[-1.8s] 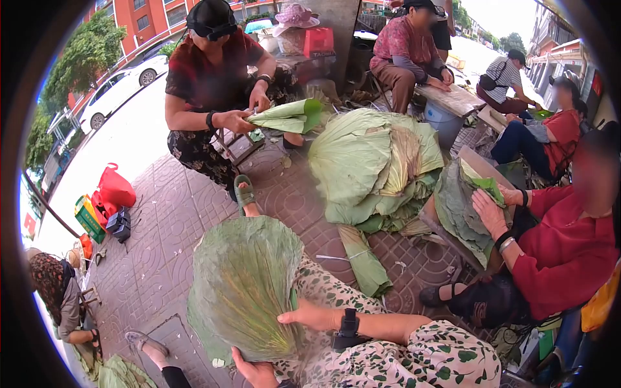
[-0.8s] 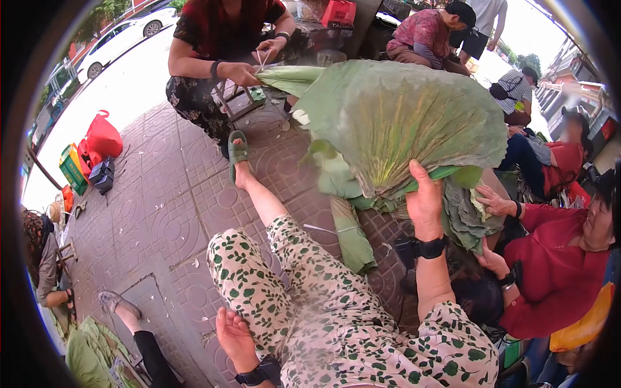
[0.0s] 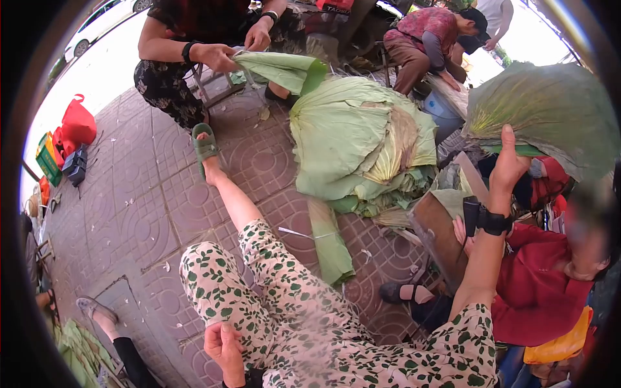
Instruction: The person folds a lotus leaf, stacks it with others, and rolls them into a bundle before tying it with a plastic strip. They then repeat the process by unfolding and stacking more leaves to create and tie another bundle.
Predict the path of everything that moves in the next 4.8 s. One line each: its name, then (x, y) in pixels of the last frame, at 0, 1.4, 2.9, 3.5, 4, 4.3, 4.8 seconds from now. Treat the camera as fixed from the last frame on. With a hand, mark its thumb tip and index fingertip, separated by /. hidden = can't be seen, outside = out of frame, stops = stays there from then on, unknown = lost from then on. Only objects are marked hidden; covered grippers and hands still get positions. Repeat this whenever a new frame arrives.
stack of green lotus leaves: (543, 116) (229, 293) stops
pale green lotus leaf bundle: (329, 240) (310, 214) (197, 292) (198, 295) (199, 297) (199, 299) (197, 305)
white plastic strip: (315, 237) (314, 227) (214, 316) (214, 316) (214, 325) (209, 337) (208, 332)
left hand: (224, 325)/(228, 327) (219, 327)/(221, 325) (208, 331)/(198, 316) (207, 331)/(202, 321) stops
right hand: (506, 126)/(514, 120) (327, 234)/(330, 218) (222, 329)/(222, 321) (224, 334)/(227, 327) (235, 343)/(238, 340) (255, 368)/(253, 369) (228, 340)/(220, 332)

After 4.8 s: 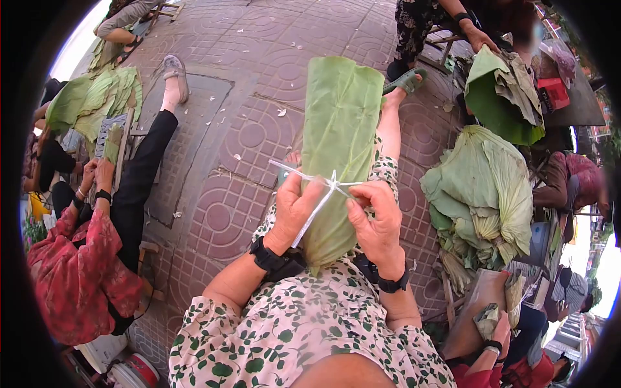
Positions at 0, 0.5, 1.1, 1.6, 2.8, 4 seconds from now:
pale green lotus leaf bundle: (339, 157) (338, 156) (336, 156) (338, 158) (330, 163) (339, 174)
white plastic strip: (332, 183) (339, 188) (338, 192) (350, 193) (398, 232) (398, 232)
left hand: (319, 181)/(321, 170) (319, 182)/(320, 167) (317, 178)/(319, 168) (317, 183)/(319, 169) (312, 174)/(322, 168) (323, 234)/(314, 182)
right hand: (347, 207)/(352, 195) (363, 244)/(367, 239) (356, 201)/(359, 186) (397, 189)/(383, 187) (415, 246)/(417, 236) (371, 214)/(389, 185)

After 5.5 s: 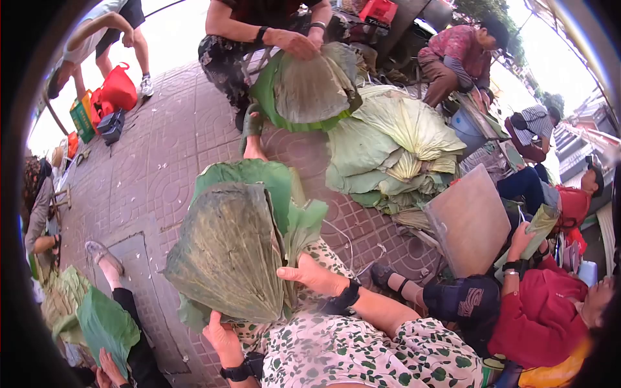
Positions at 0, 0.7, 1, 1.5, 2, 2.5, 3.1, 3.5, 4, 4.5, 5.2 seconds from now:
pale green lotus leaf bundle: (243, 242) (247, 228) (316, 181) (498, 176) (556, 131) (390, 135) stops
brown-tipped lotus leaf bundle: (296, 189) (296, 189) (296, 189) (296, 189) (296, 189) (296, 189) (297, 197) (297, 194) (329, 191) (284, 295) (257, 252)
white plastic strip: hidden hidden hidden hidden hidden hidden hidden hidden (331, 197) (290, 299) (261, 270)
left hand: (215, 310)/(214, 301) (220, 302)/(218, 289) (254, 288)/(243, 269) (254, 276)/(249, 264) (245, 267)/(244, 259) (241, 263)/(241, 260) (233, 269)/(233, 267) (226, 272)/(226, 269) (245, 269)/(239, 259) (268, 315)/(249, 281) (254, 295)/(242, 282)
right hand: (280, 272)/(272, 247) (295, 267)/(284, 244) (387, 217)/(379, 201) (523, 207)/(531, 193) (540, 129)/(548, 128) (377, 164)/(381, 153) (311, 229)/(315, 221) (303, 224)/(305, 220) (353, 212)/(347, 202) (323, 273)/(306, 271) (483, 249)/(480, 234)

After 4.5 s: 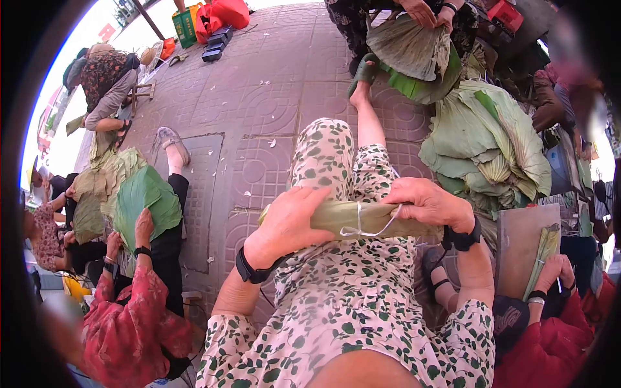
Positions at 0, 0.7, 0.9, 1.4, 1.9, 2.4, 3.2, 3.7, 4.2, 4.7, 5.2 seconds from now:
brown-tipped lotus leaf bundle: (354, 219) (342, 170) (340, 168) (310, 165) (312, 161) (328, 164) (321, 162) (298, 164) (310, 162) (275, 161) (280, 148)
white plastic strip: (359, 225) (340, 191) (337, 188) (310, 176) (319, 167) (359, 152) (311, 180) (293, 184) (301, 186) (324, 187) (408, 152)
left hand: (328, 233)/(328, 190) (323, 210)/(314, 196) (320, 206)/(312, 193) (303, 203)/(300, 193) (303, 200)/(300, 191) (317, 205)/(306, 193) (311, 197)/(302, 188) (292, 196)/(288, 191) (300, 197)/(297, 190) (270, 189)/(279, 181) (271, 167)/(287, 159)
right hand: (401, 214)/(386, 205) (543, 265)/(545, 250) (565, 265)/(567, 238) (341, 169)/(332, 150) (363, 132)/(364, 128) (423, 108)/(425, 108) (331, 189)/(332, 183) (324, 198)/(316, 178) (338, 195)/(345, 169) (367, 170)/(358, 173) (470, 180)/(466, 177)

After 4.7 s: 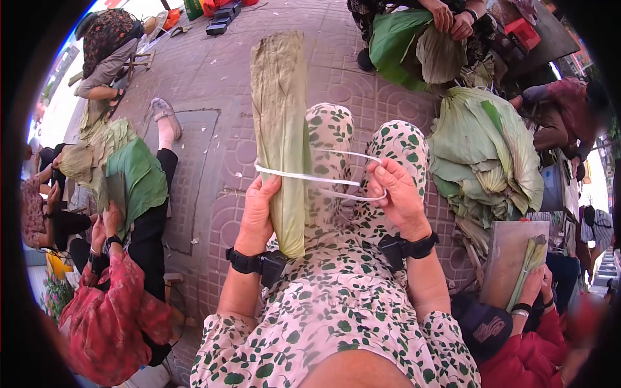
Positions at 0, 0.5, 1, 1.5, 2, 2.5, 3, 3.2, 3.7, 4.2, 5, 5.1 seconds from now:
brown-tipped lotus leaf bundle: (282, 145) (292, 130) (278, 130) (303, 131) (322, 128) (333, 123) (296, 116) (307, 120) (314, 134) (331, 117) (368, 115) (371, 116)
white plastic strip: (335, 180) (417, 153) (421, 241) hidden hidden hidden hidden hidden hidden hidden hidden hidden
left hand: (275, 177)/(284, 169) (278, 153)/(295, 145) (282, 157)/(282, 153) (304, 159)/(305, 152) (318, 168)/(316, 153) (329, 179)/(308, 146) (342, 189)/(329, 161) (335, 186)/(329, 164) (308, 175)/(316, 162) (324, 179)/(320, 156) (352, 214)/(308, 152) (352, 213)/(308, 153)
right hand: (383, 168)/(373, 170) (475, 190)/(471, 187) (416, 258)/(419, 252) (386, 168)/(380, 152) (348, 195)/(335, 171) (348, 197)/(352, 161) (331, 204)/(346, 155) (349, 184)/(353, 154) (364, 176)/(363, 158) (376, 180)/(378, 159) (405, 178)/(387, 161) (406, 175)/(387, 157)

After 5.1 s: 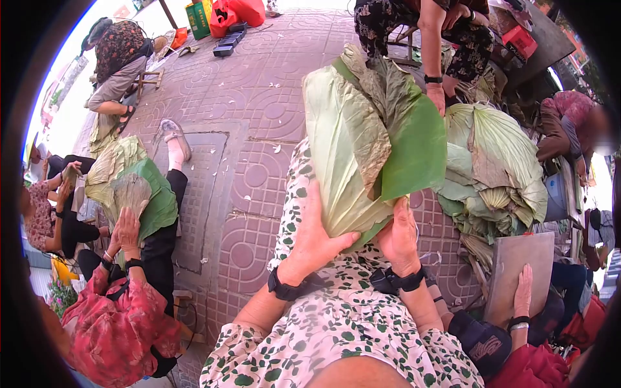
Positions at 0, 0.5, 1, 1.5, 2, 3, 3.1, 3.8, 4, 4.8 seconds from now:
brown-tipped lotus leaf bundle: (369, 145) (370, 142) (368, 145) (336, 151) (328, 146) (326, 152) (327, 152) (335, 144) (328, 148) (329, 145)
left hand: (353, 237)/(312, 181) (350, 236)/(317, 182) (342, 230)/(321, 188) (316, 216)/(324, 213) (336, 221)/(326, 204) (327, 218)/(316, 201) (324, 217)/(314, 200) (319, 202)/(308, 189) (318, 201)/(306, 186) (341, 213)/(326, 194)
right hand: (403, 201)/(385, 184) (405, 199)/(383, 183) (400, 197)/(381, 180) (373, 206)/(370, 188) (360, 217)/(360, 204) (363, 206)/(365, 189) (364, 206)/(365, 190) (359, 208)/(360, 190) (364, 201)/(359, 185) (366, 207)/(363, 186)

